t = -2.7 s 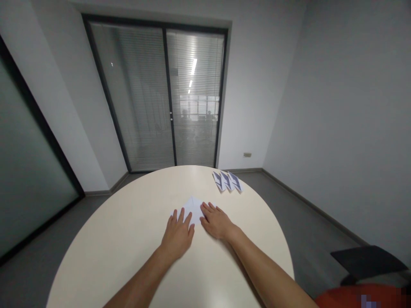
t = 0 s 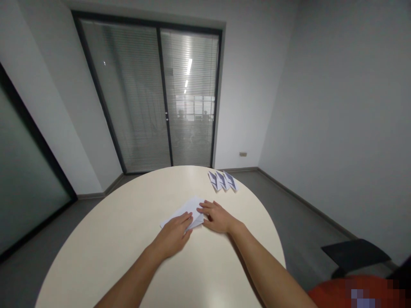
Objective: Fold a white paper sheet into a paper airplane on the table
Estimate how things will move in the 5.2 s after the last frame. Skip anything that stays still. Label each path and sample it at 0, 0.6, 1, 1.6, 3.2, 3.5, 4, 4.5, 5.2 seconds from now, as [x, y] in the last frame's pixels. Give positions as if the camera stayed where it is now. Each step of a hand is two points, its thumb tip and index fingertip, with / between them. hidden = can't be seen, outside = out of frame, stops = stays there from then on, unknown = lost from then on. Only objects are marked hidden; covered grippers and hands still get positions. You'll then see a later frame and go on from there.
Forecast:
left hand: [190, 230]/[195, 219] [188, 236]/[191, 217] [185, 230]/[189, 216] [178, 218]/[180, 218] [175, 213]/[171, 212] [173, 222]/[171, 219] [180, 231]/[188, 216] [190, 232]/[189, 218] [192, 227]/[187, 214]
right hand: [203, 223]/[197, 210] [197, 228]/[194, 207] [200, 220]/[192, 211] [201, 210]/[202, 212] [206, 204]/[205, 205] [207, 208]/[205, 211] [187, 222]/[184, 210] [184, 211]/[181, 204] [193, 214]/[191, 202]

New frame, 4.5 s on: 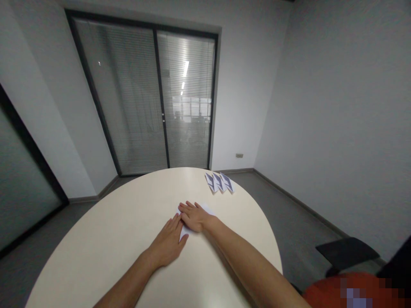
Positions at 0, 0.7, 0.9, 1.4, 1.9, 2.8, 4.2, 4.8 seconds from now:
white paper sheet: [185, 225] [185, 221] [187, 219] [188, 218] [186, 221] [187, 223] [188, 215] [189, 216]
left hand: [187, 235]/[186, 220] [189, 230]/[183, 216] [188, 223]/[183, 212] [186, 209]/[187, 203] [184, 227]/[180, 215] [184, 234]/[183, 227] [195, 217]/[189, 210] [190, 217]/[194, 207]
right hand: [180, 214]/[178, 207] [189, 216]/[188, 204] [190, 217]/[189, 205] [190, 214]/[191, 202] [191, 214]/[192, 203] [190, 219]/[185, 207] [198, 213]/[198, 204] [206, 208]/[206, 204]

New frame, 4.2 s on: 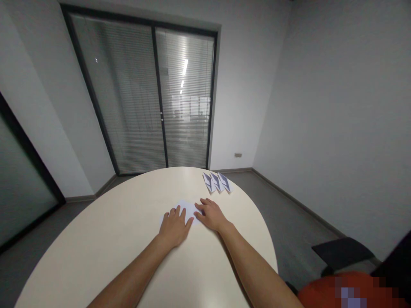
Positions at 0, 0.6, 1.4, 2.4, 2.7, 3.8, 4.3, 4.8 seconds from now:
left hand: [191, 217]/[186, 210] [187, 217]/[191, 207] stops
right hand: [195, 213]/[195, 204] [203, 208]/[203, 204] [202, 208]/[204, 211] [202, 209]/[200, 209] [202, 209]/[203, 212] [203, 211]/[198, 209] [203, 213]/[198, 212] [200, 213]/[198, 213]

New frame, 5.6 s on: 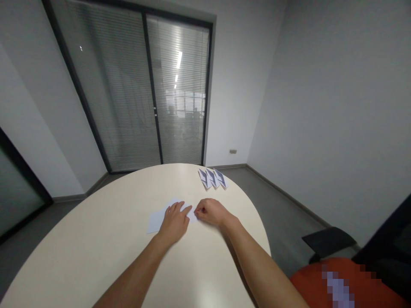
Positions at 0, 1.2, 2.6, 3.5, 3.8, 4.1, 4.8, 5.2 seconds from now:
left hand: [185, 216]/[191, 206] [185, 217]/[191, 207] [157, 217]/[159, 209] [155, 216]/[158, 208] [158, 215]/[161, 214] [162, 216]/[165, 214] [163, 219]/[164, 223] [165, 217]/[166, 218]
right hand: [199, 213]/[196, 213] [197, 211]/[193, 210] [180, 221]/[179, 208] [181, 224]/[180, 208] [178, 228]/[181, 207] [178, 225]/[183, 205] stops

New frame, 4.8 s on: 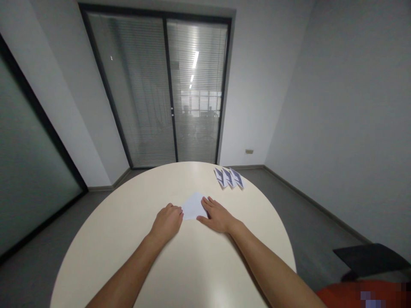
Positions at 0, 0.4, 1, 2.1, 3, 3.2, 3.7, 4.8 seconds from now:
left hand: [181, 213]/[182, 217] [183, 212]/[184, 213] [180, 214]/[183, 209] [183, 210]/[184, 206] [180, 215]/[183, 209] [184, 219]/[184, 208] [187, 219]/[187, 209] [190, 218]/[190, 208]

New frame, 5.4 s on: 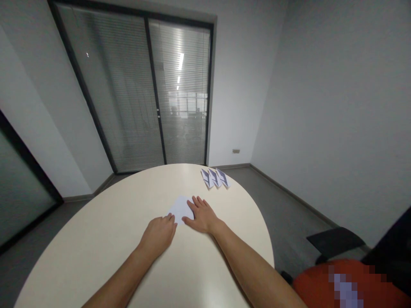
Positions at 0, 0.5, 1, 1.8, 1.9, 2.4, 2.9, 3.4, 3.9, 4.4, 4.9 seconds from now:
left hand: [175, 223]/[174, 222] [173, 221]/[172, 219] [173, 221]/[174, 209] [172, 222]/[174, 215] [173, 222]/[174, 214] [173, 222]/[174, 213] [173, 221]/[174, 214] [174, 221]/[176, 214] [173, 223]/[174, 216] [172, 221]/[174, 215] [166, 216]/[169, 216]
right hand: [183, 219]/[188, 201] [183, 222]/[186, 203] [183, 223]/[185, 203] [183, 222]/[185, 203] [183, 222]/[185, 203] [183, 222]/[186, 203] [183, 221]/[185, 204] [184, 224]/[184, 205] [186, 222]/[184, 207] [189, 215]/[185, 208] [195, 209]/[190, 202]

